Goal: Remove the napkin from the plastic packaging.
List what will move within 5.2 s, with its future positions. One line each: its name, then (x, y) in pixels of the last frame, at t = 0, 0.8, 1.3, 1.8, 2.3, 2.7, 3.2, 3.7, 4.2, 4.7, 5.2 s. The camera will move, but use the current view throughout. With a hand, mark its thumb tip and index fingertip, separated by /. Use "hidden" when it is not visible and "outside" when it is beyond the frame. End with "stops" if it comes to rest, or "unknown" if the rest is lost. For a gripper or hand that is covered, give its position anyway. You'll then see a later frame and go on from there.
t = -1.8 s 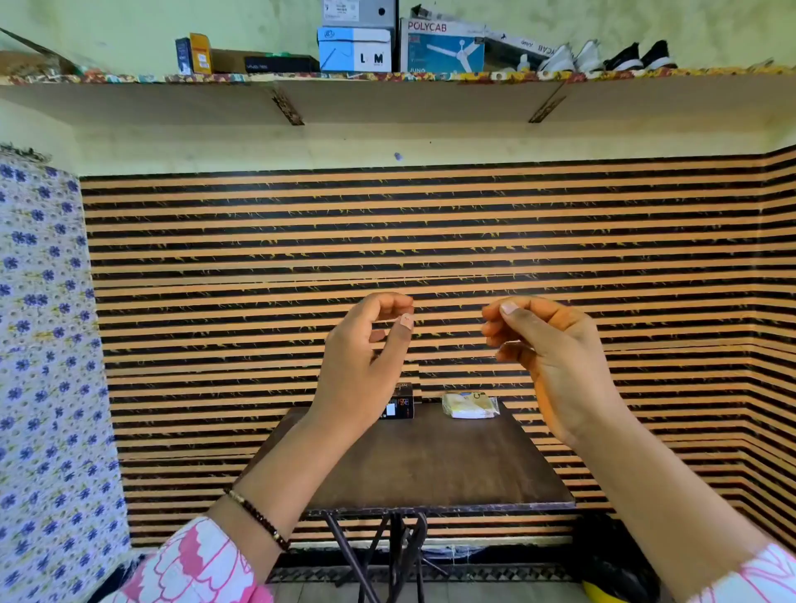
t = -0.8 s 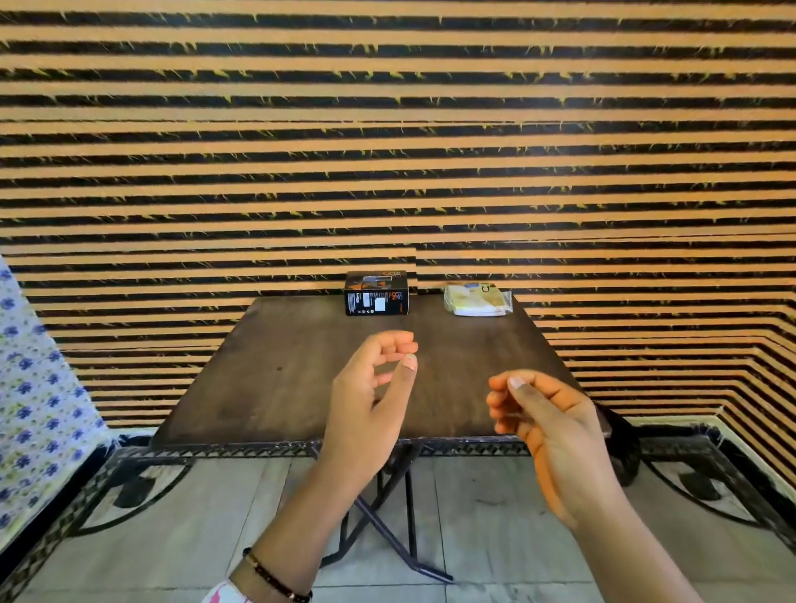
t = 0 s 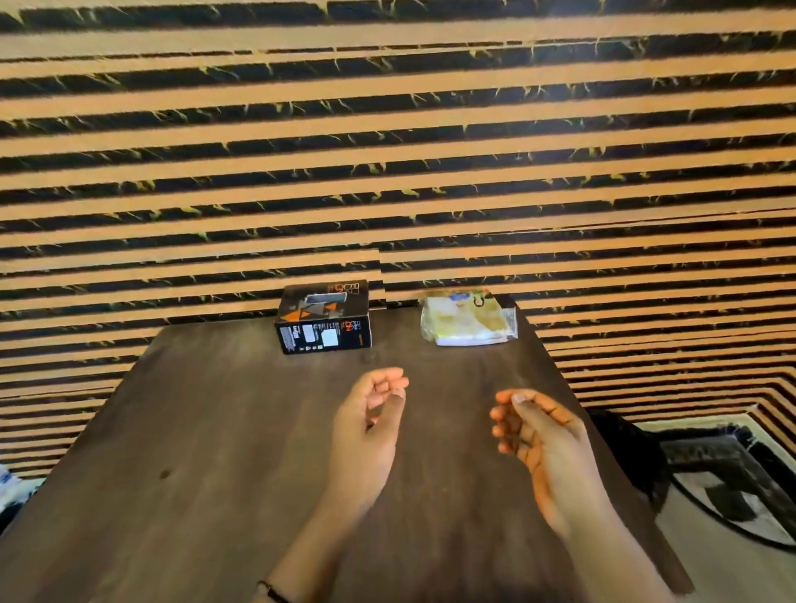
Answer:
clear plastic packaging with yellow print: (468, 317) (468, 317) (464, 328) (431, 391) (401, 430) (406, 420) (407, 423) (403, 423) (384, 411) (387, 416) (388, 409)
white napkins with orange border: hidden (468, 305) (467, 317) (429, 382) (385, 423) (390, 420) (391, 425) (392, 424) (377, 408) (377, 404) (376, 397)
left hand: (401, 389)/(409, 373) (439, 328)/(424, 314) (431, 342)/(432, 339) (383, 423)/(385, 411) (329, 459)/(325, 437) (385, 454)/(385, 408) (390, 459)/(382, 406) (390, 463)/(381, 407) (382, 448)/(359, 392) (386, 439)/(383, 440) (388, 426)/(389, 425)
right hand: (512, 398)/(494, 400) (509, 321)/(515, 317) (507, 340)/(506, 329) (476, 417)/(474, 402) (431, 456)/(447, 423) (387, 434)/(398, 411) (397, 415)/(413, 419) (405, 423)/(399, 427) (401, 451)/(396, 463) (414, 462)/(408, 474) (405, 459)/(397, 455)

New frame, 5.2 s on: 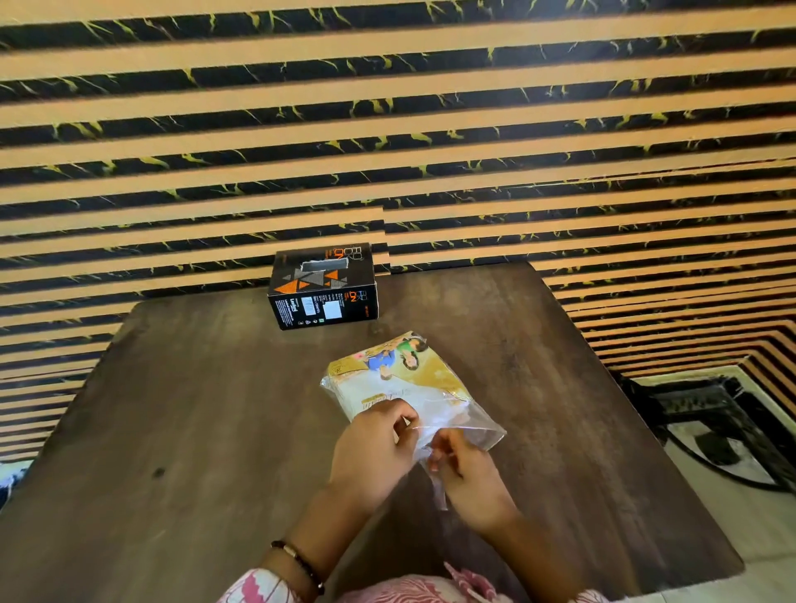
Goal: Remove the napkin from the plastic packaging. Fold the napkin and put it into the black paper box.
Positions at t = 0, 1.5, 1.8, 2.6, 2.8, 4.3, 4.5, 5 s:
clear plastic packaging with yellow print: (408, 395) (409, 397) (410, 412) (409, 455) (403, 453) (363, 422) (356, 420) (262, 461)
white napkins with orange border: (400, 388) (400, 398) (402, 412) (433, 457) (467, 461) (556, 422) stops
left hand: (417, 421)/(418, 419) (443, 426)/(445, 434) (460, 453)/(462, 451) (319, 438)/(323, 444) (305, 441)/(305, 440) (354, 427)/(353, 395) (357, 458)/(344, 406) (240, 499)/(220, 456)
right hand: (435, 454)/(427, 450) (430, 428)/(420, 416) unknown

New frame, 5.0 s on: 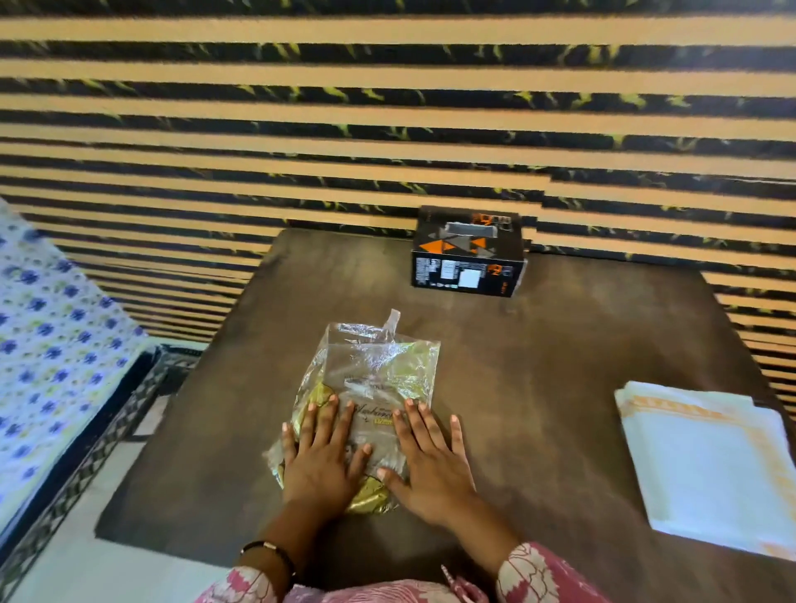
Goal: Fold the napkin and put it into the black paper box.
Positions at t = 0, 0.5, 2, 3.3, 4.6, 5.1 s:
clear plastic packaging with yellow print: (364, 404) (286, 393) (271, 391) stops
black paper box: (469, 250) (469, 250) (462, 264) (463, 393) (448, 418) (456, 422)
left hand: (367, 442)/(348, 395) (277, 420)/(268, 392) (439, 299)/(417, 273) (540, 388)/(535, 342) (521, 383)/(498, 351) (534, 434)/(510, 360)
right hand: (380, 474)/(402, 428) (298, 447)/(320, 406) (518, 290)/(522, 279) (562, 353)/(558, 349) (556, 441)/(554, 419) (546, 429)/(549, 417)

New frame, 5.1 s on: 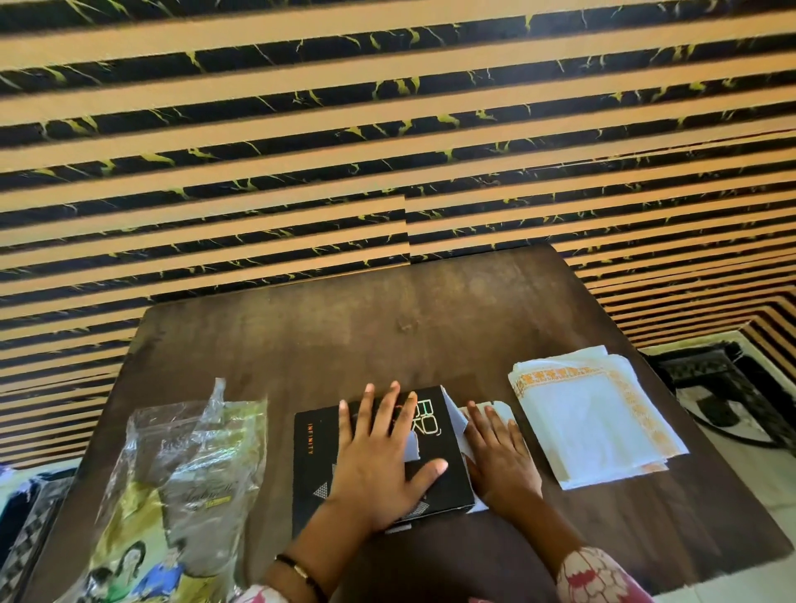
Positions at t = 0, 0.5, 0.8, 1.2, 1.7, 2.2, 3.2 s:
black paper box: (382, 460) (377, 459) (374, 463) (365, 468) (363, 460) stops
left hand: (444, 456)/(412, 386) (435, 431)/(406, 374) (433, 432)/(404, 375) (444, 450)/(408, 389) (453, 490)/(415, 392) stops
right hand: (463, 437)/(468, 419) (490, 462)/(486, 470) (472, 514)/(462, 484) (420, 499)/(435, 472) (426, 510)/(431, 503) (453, 429)/(444, 405) (427, 399)/(419, 384)

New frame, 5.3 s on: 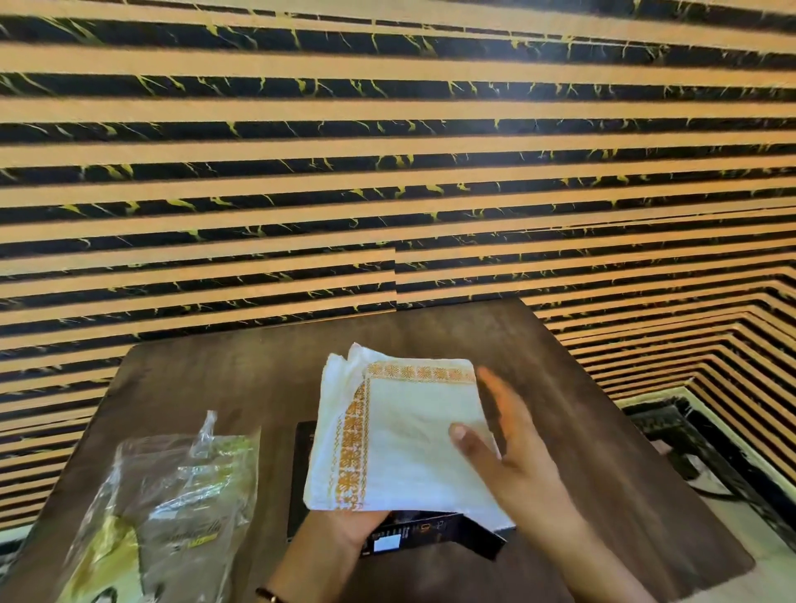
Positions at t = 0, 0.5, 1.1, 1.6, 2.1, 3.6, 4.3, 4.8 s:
white napkins with orange border: (404, 435) (439, 456) (475, 471) (540, 423) (493, 499) (477, 498) (480, 487) (483, 490)
black paper box: (392, 525) (392, 525) (392, 525) (370, 473) (350, 452) stops
left hand: (307, 551)/(338, 528) (372, 397)/(410, 427) (432, 446)/(429, 416) (439, 450)/(413, 409) (414, 460)/(410, 406) (415, 466)/(411, 408) stops
right hand: (448, 427)/(472, 361) (470, 465)/(447, 457) (521, 497)/(484, 445) (566, 446)/(543, 427) (507, 509)/(504, 483) (491, 491)/(480, 463) (477, 486)/(512, 414) (500, 456)/(497, 451)

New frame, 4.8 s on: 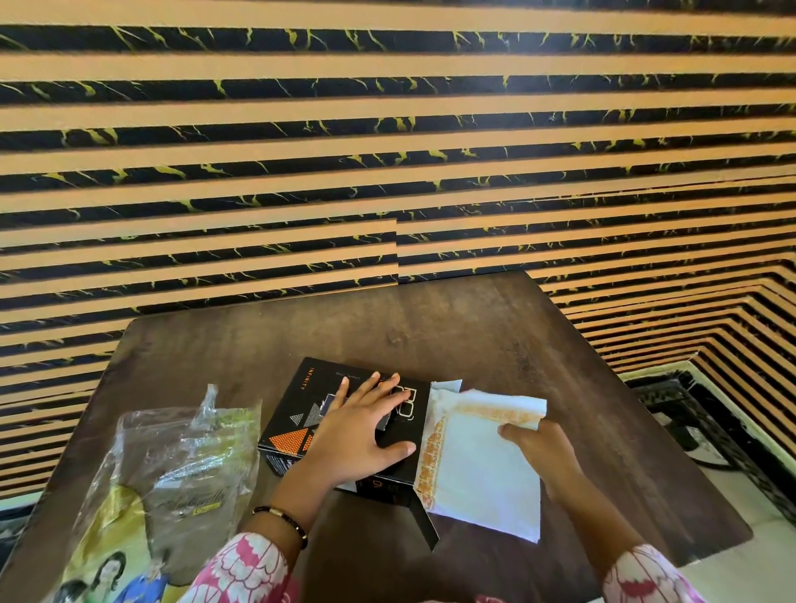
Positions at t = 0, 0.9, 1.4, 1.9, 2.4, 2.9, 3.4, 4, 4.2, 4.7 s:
white napkins with orange border: (483, 463) (463, 450) (464, 450) (460, 452) (451, 452) (438, 447) (467, 462) (459, 464) (459, 463) (458, 457)
right hand: (501, 430)/(497, 424) (482, 444)/(474, 430) (492, 447)/(485, 446) (486, 450)/(493, 439) (465, 456)/(459, 450) (438, 443)/(425, 432) (485, 472)/(478, 454) (440, 485)/(431, 449) (428, 474)/(428, 428) (415, 467)/(401, 431)

